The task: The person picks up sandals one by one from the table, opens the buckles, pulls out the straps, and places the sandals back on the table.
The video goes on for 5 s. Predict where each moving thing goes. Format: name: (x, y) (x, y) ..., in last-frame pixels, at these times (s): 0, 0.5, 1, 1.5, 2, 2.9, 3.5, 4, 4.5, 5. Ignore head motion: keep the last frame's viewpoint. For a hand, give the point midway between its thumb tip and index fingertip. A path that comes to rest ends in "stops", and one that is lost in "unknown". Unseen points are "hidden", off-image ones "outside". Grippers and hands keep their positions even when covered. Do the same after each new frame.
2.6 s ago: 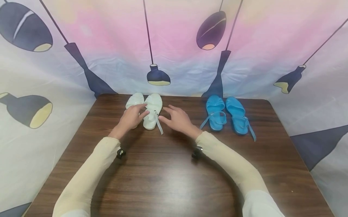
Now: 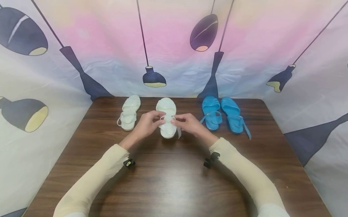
white sandal: (167, 118) (178, 129) (182, 138) (181, 141) stops
left hand: (161, 118) (171, 131) (175, 140) (175, 145) (178, 143) (184, 148) stops
right hand: (167, 119) (178, 131) (183, 140) (182, 146) (184, 147) (185, 152) (186, 151) (186, 150) (187, 152) (184, 150)

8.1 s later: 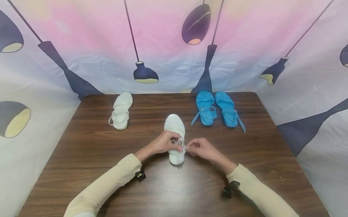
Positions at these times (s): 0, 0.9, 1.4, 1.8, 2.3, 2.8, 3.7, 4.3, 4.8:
right hand: (182, 149) (181, 148) (181, 149) (180, 148) (180, 149) (181, 149) (182, 147) (184, 144) (189, 143)

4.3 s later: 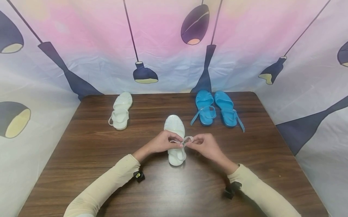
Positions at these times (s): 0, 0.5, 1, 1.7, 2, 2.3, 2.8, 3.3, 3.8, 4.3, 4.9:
left hand: (179, 145) (179, 145) (178, 145) (177, 144) (173, 141) (173, 141) (174, 143) (171, 140) (174, 142) (169, 139) (177, 141)
right hand: (184, 144) (189, 142) (194, 150) (185, 147) (178, 143) stops

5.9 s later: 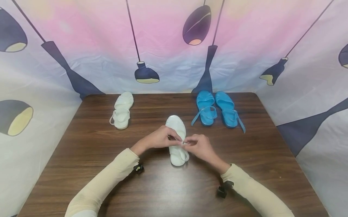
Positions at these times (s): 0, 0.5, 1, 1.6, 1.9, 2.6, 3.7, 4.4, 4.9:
left hand: (177, 144) (177, 145) (174, 144) (173, 143) (171, 142) (169, 133) (176, 126) (168, 147) (172, 152)

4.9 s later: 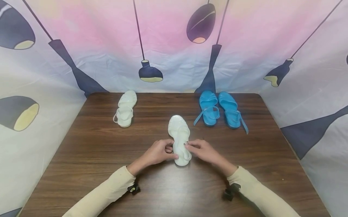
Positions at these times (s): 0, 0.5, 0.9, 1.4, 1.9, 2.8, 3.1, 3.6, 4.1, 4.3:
white sandal: (181, 140) (180, 139) (179, 137) (173, 128) (165, 117) (151, 108) (148, 108) (145, 108) stops
left hand: (174, 151) (173, 150) (171, 147) (165, 137) (156, 125) (123, 104) (114, 106) (115, 108) stops
right hand: (181, 146) (181, 144) (179, 142) (174, 134) (165, 122) (151, 110) (148, 109) (144, 109) stops

